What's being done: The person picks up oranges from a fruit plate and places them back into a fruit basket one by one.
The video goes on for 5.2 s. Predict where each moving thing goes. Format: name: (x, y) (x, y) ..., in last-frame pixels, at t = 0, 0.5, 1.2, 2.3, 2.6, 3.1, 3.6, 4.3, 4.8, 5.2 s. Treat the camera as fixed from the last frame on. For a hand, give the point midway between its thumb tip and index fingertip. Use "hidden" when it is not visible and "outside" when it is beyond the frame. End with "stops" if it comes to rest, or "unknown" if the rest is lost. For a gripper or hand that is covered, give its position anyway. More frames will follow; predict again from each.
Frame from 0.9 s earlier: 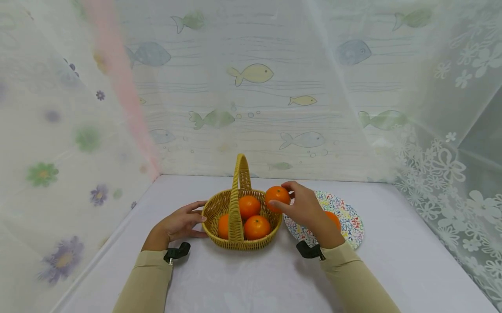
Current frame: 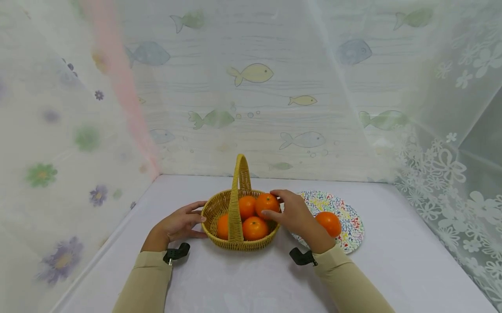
orange: (328, 224) (328, 224) (328, 224) (328, 224) (328, 224) (325, 225) (333, 225) (322, 217) (309, 211) (294, 208)
right hand: (264, 203) (263, 206) (262, 209) (274, 208) (296, 216) (314, 228) (325, 227) (316, 218) (302, 211) (288, 208)

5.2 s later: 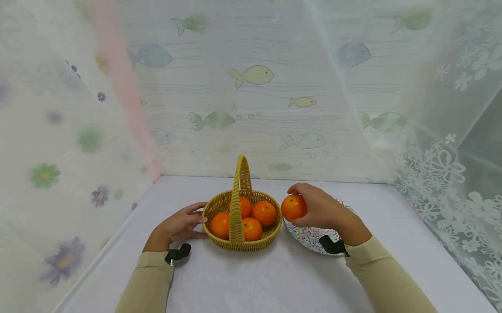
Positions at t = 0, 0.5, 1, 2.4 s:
orange: (294, 208) (280, 210) (271, 213) (268, 212)
right hand: (288, 208) (274, 210) (267, 214) (264, 213)

